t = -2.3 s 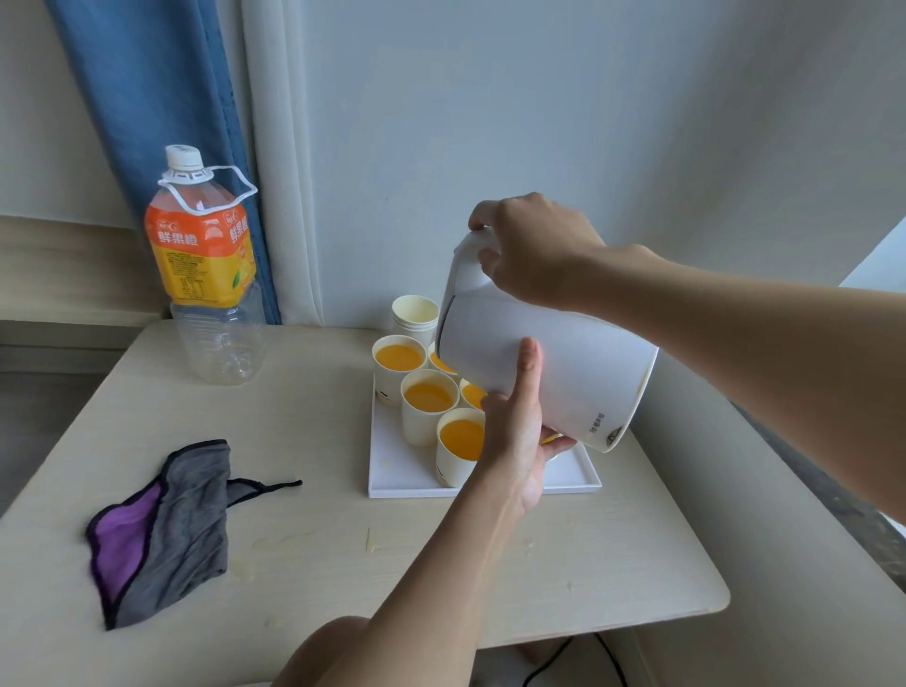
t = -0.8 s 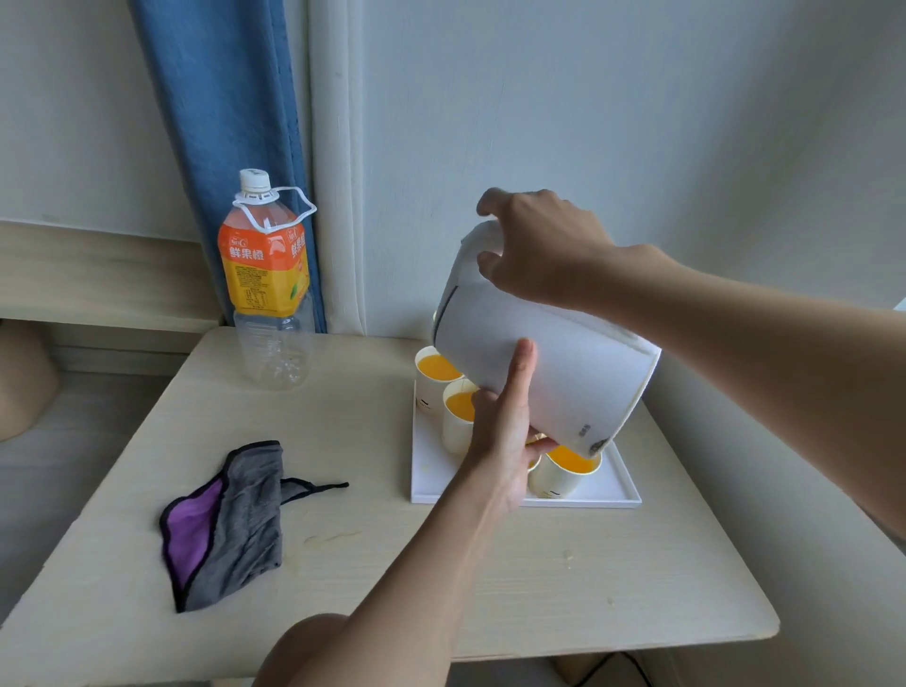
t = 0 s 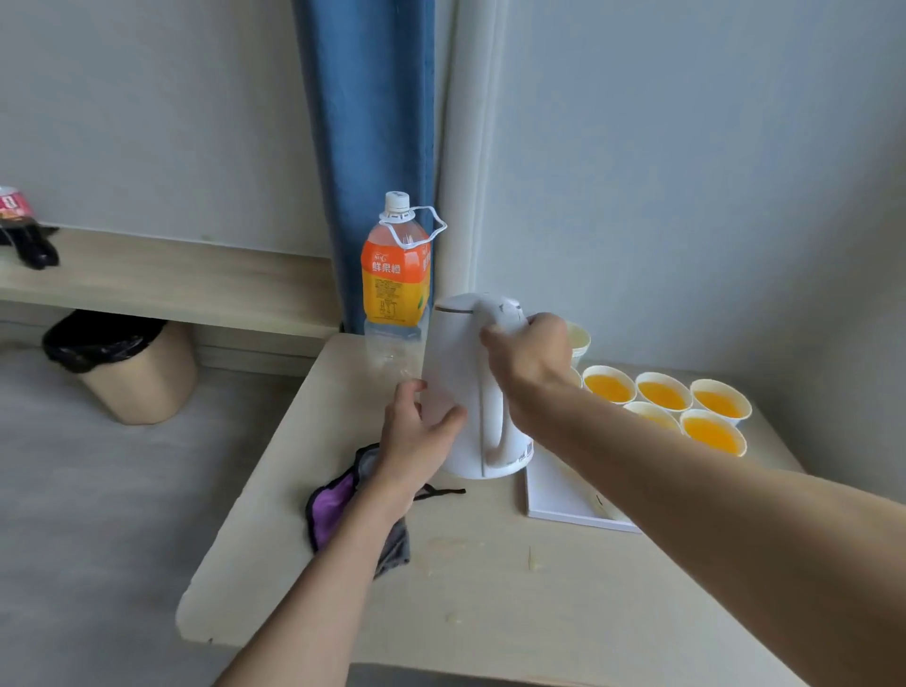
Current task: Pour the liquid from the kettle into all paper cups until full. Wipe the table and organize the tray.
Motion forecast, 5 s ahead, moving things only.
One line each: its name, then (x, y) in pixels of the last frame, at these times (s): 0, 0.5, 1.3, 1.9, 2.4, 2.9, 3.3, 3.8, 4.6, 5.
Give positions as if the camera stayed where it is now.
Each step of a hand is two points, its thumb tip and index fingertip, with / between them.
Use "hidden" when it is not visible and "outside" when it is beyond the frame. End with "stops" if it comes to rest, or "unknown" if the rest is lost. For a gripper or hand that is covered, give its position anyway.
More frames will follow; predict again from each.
white electric kettle: (476, 385) (470, 352) (473, 334) stops
grey and purple cloth: (354, 510) (354, 510) (371, 533) (494, 556) (669, 592) (680, 594) (446, 535) (374, 526) (338, 511) (338, 511)
left hand: (464, 410)/(439, 392) (456, 401)/(454, 375) (352, 522)/(372, 459) (484, 567)/(490, 526) (608, 591)/(620, 565) (564, 547)/(577, 534) (409, 521)/(413, 497) (426, 445)/(427, 427) (532, 478)/(528, 472) (523, 476)/(531, 472)
right hand: (489, 323)/(502, 336) (478, 337)/(491, 336) (366, 509)/(381, 468) (482, 576)/(486, 518) (698, 616)/(680, 559) (668, 600)/(710, 573) (422, 557)/(460, 509) (384, 498)/(382, 457) (785, 540)/(784, 519) (763, 535)/(754, 545)

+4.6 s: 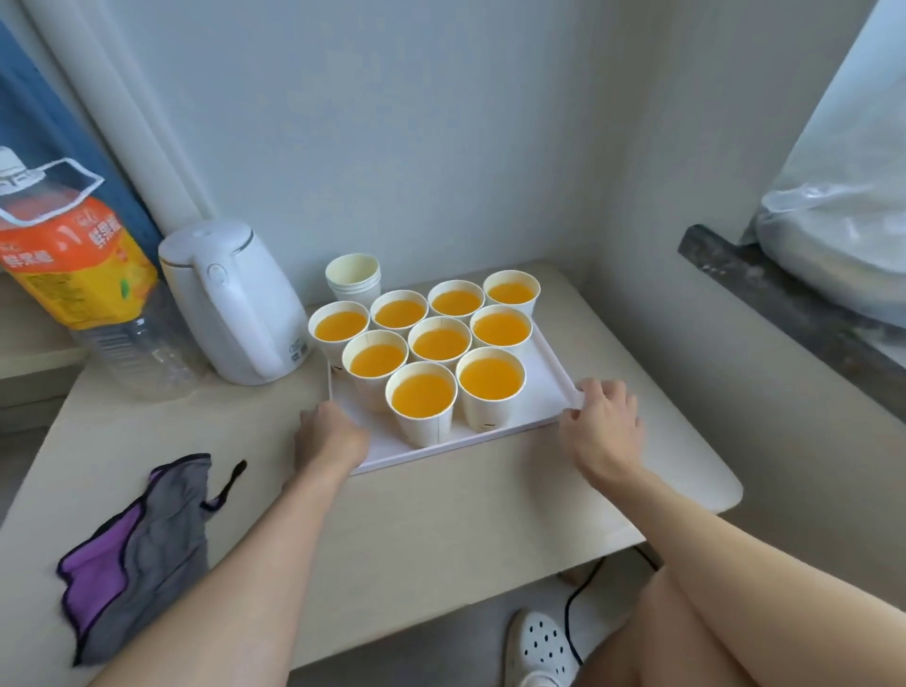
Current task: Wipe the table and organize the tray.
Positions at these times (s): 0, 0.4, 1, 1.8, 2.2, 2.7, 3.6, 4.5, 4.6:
white tray with filled paper cups: (446, 385) (446, 385) (450, 386) (505, 367) (508, 355) (506, 334) (495, 314) (498, 307) (497, 307)
left hand: (344, 436)/(345, 430) (334, 437)/(342, 429) (330, 446)/(340, 435) (434, 436)/(410, 393) (444, 421)/(411, 396) (448, 397)/(411, 369) (427, 373)/(419, 365) (422, 358)/(427, 373) (423, 356)/(427, 372)
right hand: (579, 405)/(582, 384) (567, 405)/(565, 416) (565, 416)/(569, 418) (575, 414)/(609, 403) (575, 397)/(608, 389) (573, 373)/(601, 358) (561, 348)/(581, 334) (577, 365)/(576, 320) (576, 365)/(576, 318)

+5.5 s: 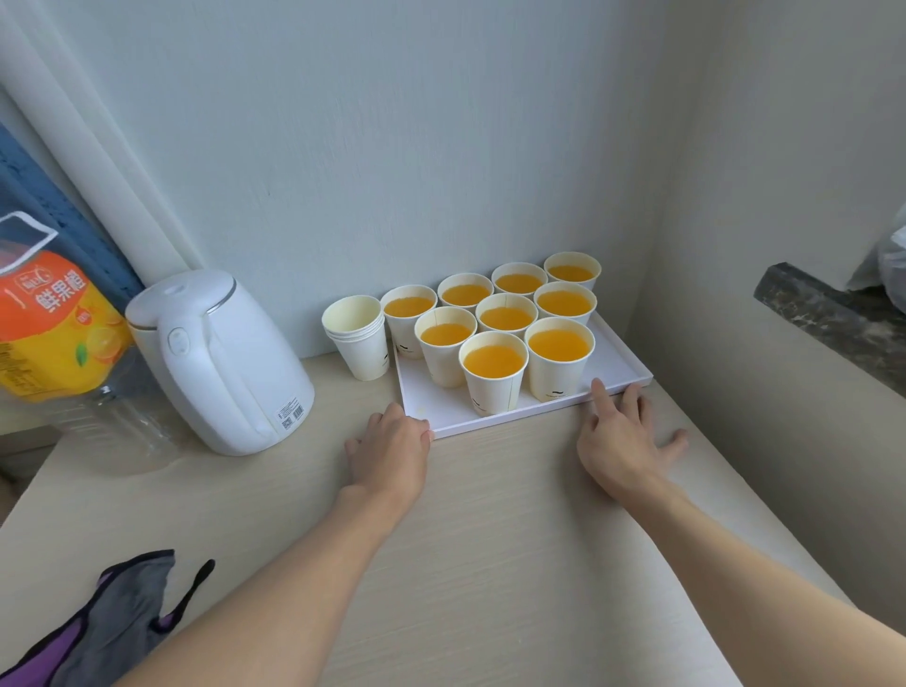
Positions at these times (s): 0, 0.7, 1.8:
white electric kettle: (221, 364) (221, 364) (253, 349)
plastic juice bottle with orange label: (64, 347) (64, 347) (121, 325)
left hand: (420, 423)/(422, 433) (53, 406)/(18, 356) (173, 386)/(102, 371)
right hand: (600, 412)/(597, 377) (203, 426)/(261, 374) (227, 363)/(255, 366)

